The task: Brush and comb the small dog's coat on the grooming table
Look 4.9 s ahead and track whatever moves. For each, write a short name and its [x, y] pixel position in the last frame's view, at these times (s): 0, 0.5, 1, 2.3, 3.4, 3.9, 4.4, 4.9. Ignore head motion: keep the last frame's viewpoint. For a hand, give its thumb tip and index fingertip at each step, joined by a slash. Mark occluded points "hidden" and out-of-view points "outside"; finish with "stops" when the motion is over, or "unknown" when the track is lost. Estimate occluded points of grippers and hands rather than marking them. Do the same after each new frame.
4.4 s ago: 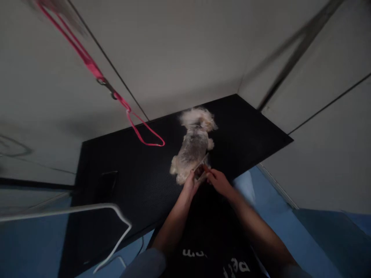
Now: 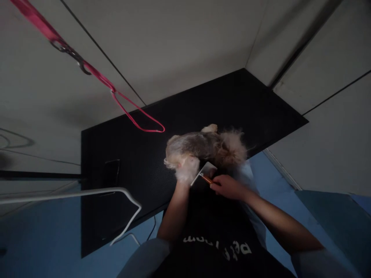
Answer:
slicker brush with wooden handle: [205, 176] [203, 189] [200, 166] hidden [251, 182] [232, 174] [247, 183] [244, 178]
small cream-colored dog: hidden [208, 145] hidden [217, 146] [214, 141] [211, 138] [213, 139] [211, 136]
right hand: [213, 191]/[218, 199] [208, 192]/[212, 199] [199, 177]/[201, 182] unknown

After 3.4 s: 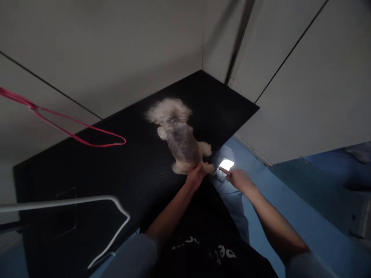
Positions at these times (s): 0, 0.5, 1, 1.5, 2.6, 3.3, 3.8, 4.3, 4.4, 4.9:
slicker brush with wooden handle: [224, 169] [205, 167] [219, 171] [215, 167] [200, 160] [202, 140] [189, 137] [200, 139] [228, 130] [232, 138]
small cream-colored dog: [180, 140] [177, 138] [180, 139] [178, 136] hidden [176, 137] [176, 141] [177, 147] stops
right hand: [222, 178]/[225, 178] [217, 172]/[219, 175] [216, 170]/[219, 173] [217, 170]/[219, 174] [203, 157]/[205, 161] [202, 136]/[202, 140] [200, 136]/[198, 140] [206, 132]/[206, 137] [227, 127]/[226, 131] [237, 135]/[237, 139]

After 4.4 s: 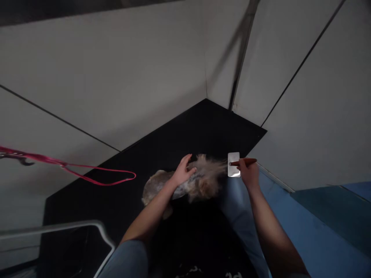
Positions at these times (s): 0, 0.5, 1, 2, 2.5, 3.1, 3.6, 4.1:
slicker brush with wooden handle: [235, 164] [239, 172] [227, 166] [219, 184] [227, 162] [225, 167] [221, 170] [214, 186]
left hand: [197, 170]/[195, 160] [204, 188]/[201, 179] [202, 189]/[199, 184] [204, 187]/[202, 191] [203, 189]/[202, 195] [201, 189]/[202, 192] [199, 190]/[199, 195] [198, 194]/[198, 198]
right hand: [232, 161]/[232, 164] [244, 170]/[245, 173] [233, 161]/[233, 163] [229, 168]/[229, 169] [225, 155]/[227, 154] [222, 160]/[223, 159] [220, 161]/[222, 161] [219, 165]/[221, 166]

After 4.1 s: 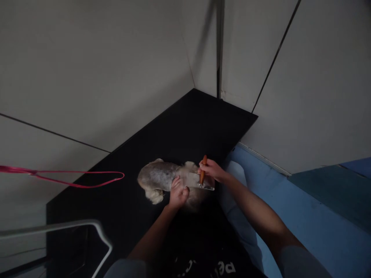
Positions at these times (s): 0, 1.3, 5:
slicker brush with wooden handle: [202, 178] [201, 177] [122, 172]
small cream-colored dog: [173, 179] [171, 179] [131, 208]
left hand: [186, 187]/[187, 191] [173, 185]/[180, 184] [123, 206]/[133, 197]
right hand: [206, 158]/[209, 158] [201, 164]/[203, 167] [113, 175]/[121, 174]

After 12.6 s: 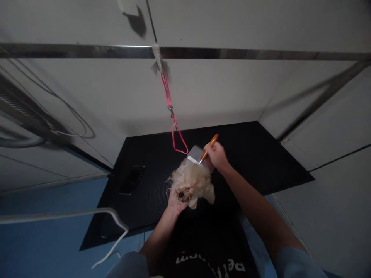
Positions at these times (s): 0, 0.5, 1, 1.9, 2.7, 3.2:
slicker brush with wooden handle: [202, 158] [200, 164] [201, 168] [206, 187] [228, 167] [215, 179]
small cream-colored dog: [192, 181] [193, 180] [194, 180] [194, 181] [200, 181] [197, 180]
left hand: [182, 182]/[184, 182] [186, 181]/[193, 179] [187, 181]/[197, 181] [188, 187]/[199, 185] [184, 186]/[199, 184] [196, 187]/[197, 186]
right hand: [203, 149]/[204, 151] [196, 156]/[199, 157] [196, 160]/[199, 161] [207, 169]/[209, 169] [225, 161]/[226, 162] [215, 166]/[216, 167]

